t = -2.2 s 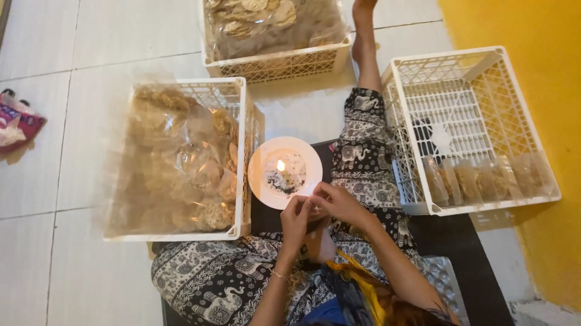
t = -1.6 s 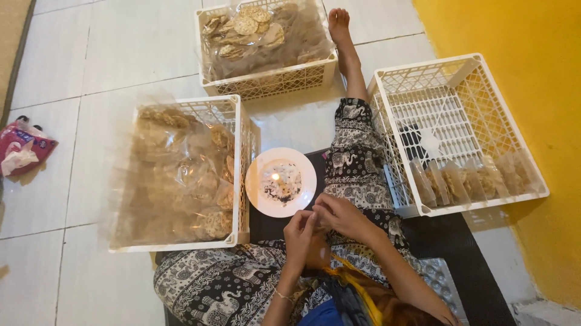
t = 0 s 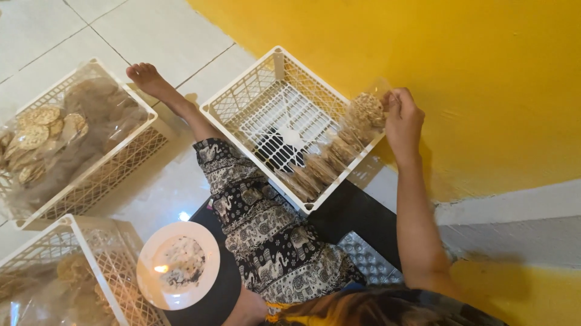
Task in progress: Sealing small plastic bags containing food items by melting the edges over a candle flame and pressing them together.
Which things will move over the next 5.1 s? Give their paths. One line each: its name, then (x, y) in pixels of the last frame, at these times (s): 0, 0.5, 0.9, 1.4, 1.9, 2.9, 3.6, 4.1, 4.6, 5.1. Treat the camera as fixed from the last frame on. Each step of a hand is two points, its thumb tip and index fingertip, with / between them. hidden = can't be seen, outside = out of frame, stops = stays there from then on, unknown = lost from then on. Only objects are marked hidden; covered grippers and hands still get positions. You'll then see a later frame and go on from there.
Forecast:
small clear bag of round crackers: (367, 110) (280, 134) (301, 186) stops
white plastic crate full of cracker bags: (59, 285) (59, 285) (59, 285) (59, 285) (59, 285) outside outside outside outside outside
right hand: (395, 96)/(384, 99) (289, 120)/(283, 122) (268, 168)/(266, 168) (259, 166)/(261, 157) (228, 207)/(226, 205) (238, 236)/(243, 235) (19, 314)/(8, 307) outside outside outside

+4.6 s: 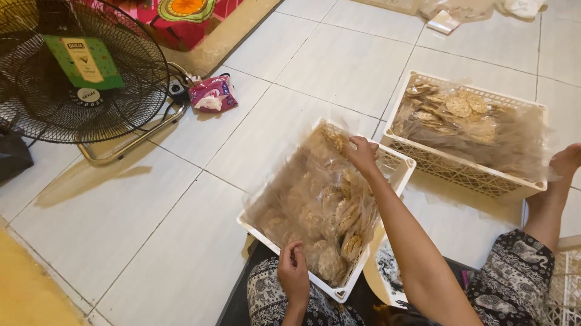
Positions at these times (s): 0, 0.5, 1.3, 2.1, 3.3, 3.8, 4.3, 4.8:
small clear bag of round crackers: (336, 140) (348, 148) (480, 247) outside outside outside outside outside
white plastic crate full of cracker bags: (327, 208) (325, 205) (320, 204) (313, 189) (306, 180) (300, 179) (283, 187) (277, 187)
left hand: (298, 249)/(304, 244) (297, 248)/(303, 243) (344, 296)/(341, 289) (335, 275)/(324, 263) (286, 266)/(285, 244) (290, 261)/(289, 247) (299, 278)/(291, 266) (301, 274)/(293, 258)
right hand: (343, 139)/(346, 139) (356, 140)/(355, 134) (502, 208)/(501, 198) (566, 321)/(563, 303) outside/(544, 325) outside outside outside

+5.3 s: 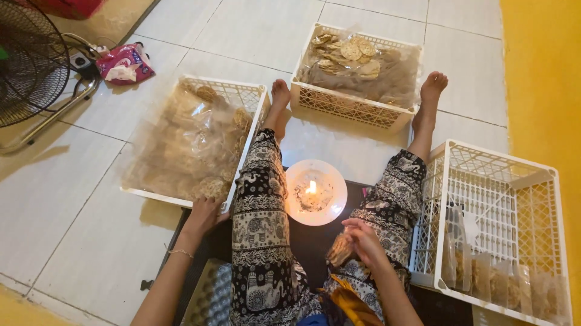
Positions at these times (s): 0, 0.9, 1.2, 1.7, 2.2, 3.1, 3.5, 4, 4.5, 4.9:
small clear bag of round crackers: (341, 248) (342, 244) (340, 243) (331, 246) (336, 250) (335, 253) (337, 253) (335, 251) (344, 233) (330, 233)
white plastic crate full of cracker bags: (197, 145) (195, 144) (193, 145) (193, 147) (192, 151) (193, 161) (197, 171) (204, 167) stops
white plate with a lit candle: (314, 192) (315, 193) (315, 192) (322, 198) (323, 198) (325, 201) (327, 200) (328, 197) stops
left hand: (233, 211)/(222, 203) (238, 211)/(225, 203) (236, 214)/(224, 206) (233, 221)/(223, 211) (230, 225)/(221, 216) (235, 210)/(229, 203) (242, 226)/(236, 223) (262, 214)/(250, 206) (336, 238)/(337, 240) (319, 218)/(323, 221)
right hand: (350, 237)/(343, 224) (344, 211)/(344, 215) (339, 211)/(339, 217) (342, 216)/(341, 221) (345, 224)/(344, 227) (347, 223)/(347, 230) (349, 224)/(349, 230) (348, 216)/(358, 215) (364, 212)/(364, 205) (342, 223)/(341, 222)

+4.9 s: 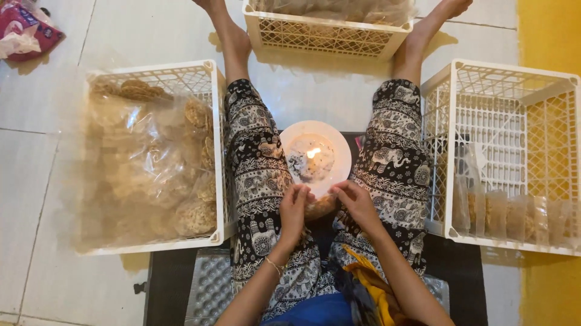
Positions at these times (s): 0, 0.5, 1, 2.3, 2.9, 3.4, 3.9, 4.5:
left hand: (304, 189)/(309, 192) (305, 186)/(309, 187) (307, 192)/(303, 194) (304, 193)/(304, 188) (303, 192)/(304, 190) (322, 188)/(322, 182) (327, 188)/(324, 187) (323, 191)/(322, 193)
right hand: (331, 191)/(329, 189) (339, 183)/(336, 180) (342, 186)/(343, 179) (335, 194)/(337, 186) (336, 191)/(337, 188) (329, 190)/(329, 186) (336, 186)/(334, 179) (333, 189)/(329, 187)

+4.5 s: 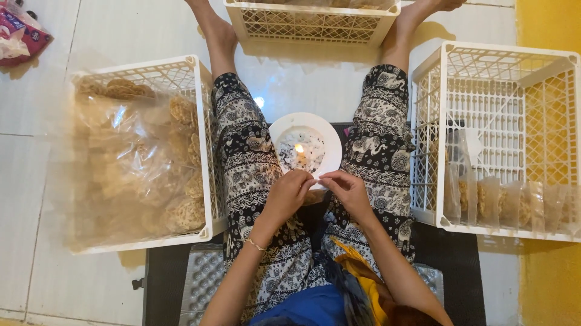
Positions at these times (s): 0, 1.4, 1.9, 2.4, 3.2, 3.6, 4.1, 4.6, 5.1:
left hand: (313, 182)/(312, 185) (311, 178)/(309, 181) (313, 177)/(311, 181) (315, 178)/(311, 181) (313, 175)/(313, 182) (317, 179)/(317, 182) (306, 181)/(306, 185) (298, 181)/(298, 184) (300, 180)/(299, 180)
right hand: (321, 180)/(317, 179) (319, 175)/(316, 176) (319, 176)/(317, 175) (320, 177)/(319, 175) (325, 178)/(322, 166) (317, 181)/(314, 175) (322, 175)/(319, 176) (328, 173)/(325, 174) (329, 173)/(326, 172)

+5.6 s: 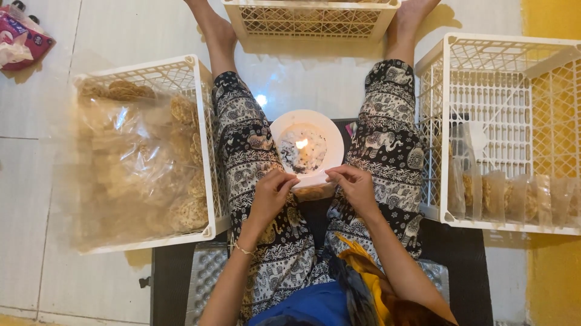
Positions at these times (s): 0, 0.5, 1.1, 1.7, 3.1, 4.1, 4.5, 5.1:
small clear bag of round crackers: (313, 189) (312, 191) (325, 190) (321, 190) (324, 188) (316, 187) stops
left hand: (296, 180)/(298, 180) (292, 183)/(292, 183) (321, 180)/(319, 182) (317, 177)/(314, 186) (314, 179)/(318, 181) (300, 182)/(303, 182) (292, 182)/(297, 183) (299, 179)/(296, 178)

